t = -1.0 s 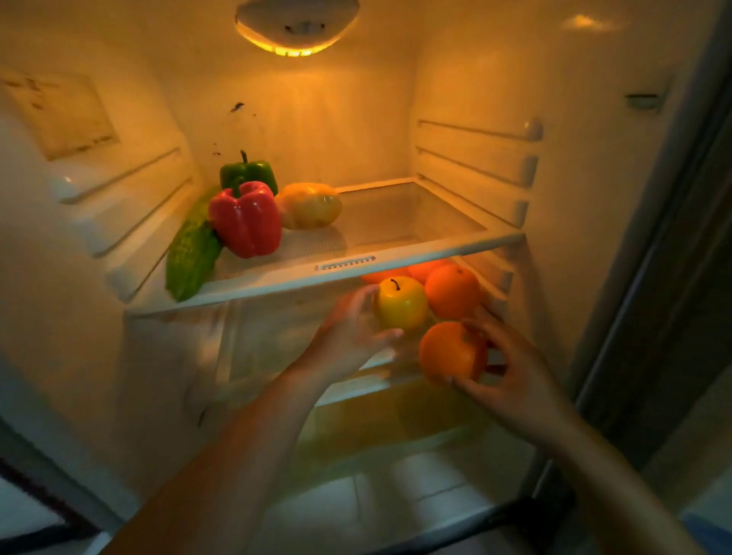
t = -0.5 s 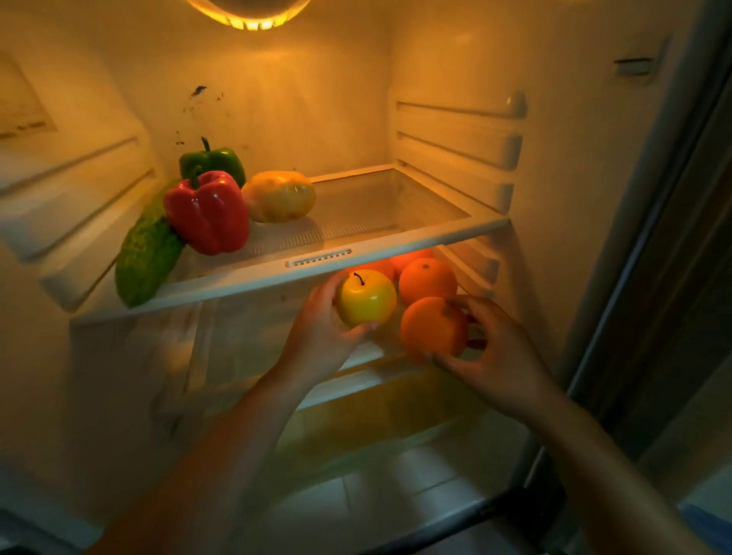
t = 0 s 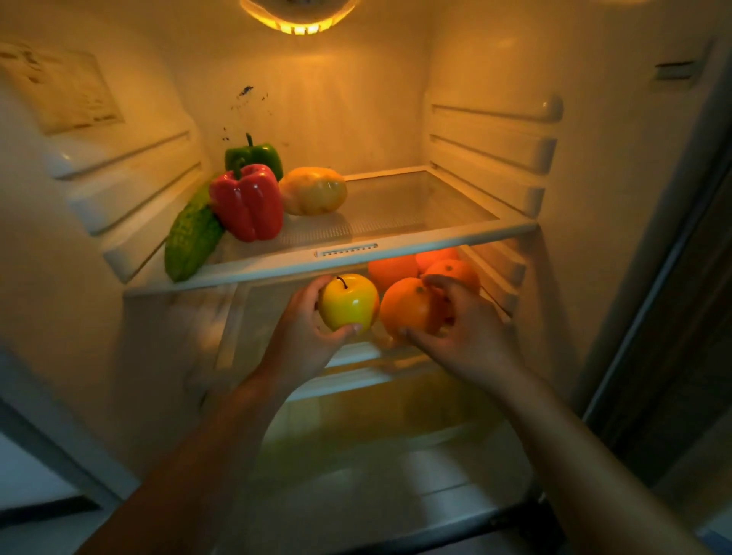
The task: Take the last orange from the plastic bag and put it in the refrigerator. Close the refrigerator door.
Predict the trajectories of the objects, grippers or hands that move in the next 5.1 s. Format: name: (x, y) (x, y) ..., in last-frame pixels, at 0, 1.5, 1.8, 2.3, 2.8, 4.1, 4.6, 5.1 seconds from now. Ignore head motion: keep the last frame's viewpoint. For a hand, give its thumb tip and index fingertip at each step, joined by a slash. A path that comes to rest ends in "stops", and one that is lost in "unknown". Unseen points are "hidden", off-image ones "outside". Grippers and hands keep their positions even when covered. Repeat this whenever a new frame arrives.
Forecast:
orange: (412, 308) (400, 293) stops
left hand: (359, 327)/(335, 276) (350, 321)/(331, 276) (353, 312)/(334, 268) (350, 320)/(326, 275) (344, 341)/(317, 287) outside unknown
right hand: (402, 329)/(422, 275) (403, 336)/(410, 281) (397, 327)/(405, 279) (398, 319)/(406, 270) (399, 336)/(406, 294) outside unknown

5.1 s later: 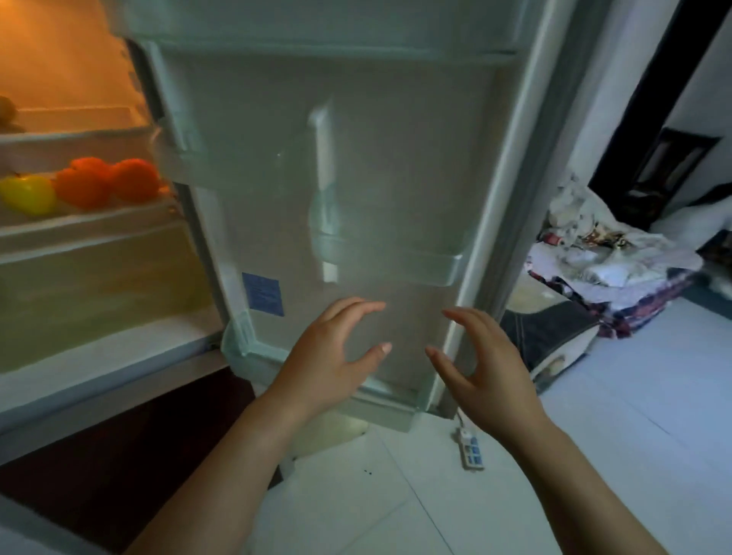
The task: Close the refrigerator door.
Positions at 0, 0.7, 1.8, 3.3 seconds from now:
dark red refrigerator door: (360, 195) (372, 182) (149, 274) (37, 160)
left hand: (389, 343)/(388, 304) (432, 303)/(429, 250) outside outside
right hand: (427, 348)/(439, 311) (504, 280)/(527, 227) outside outside

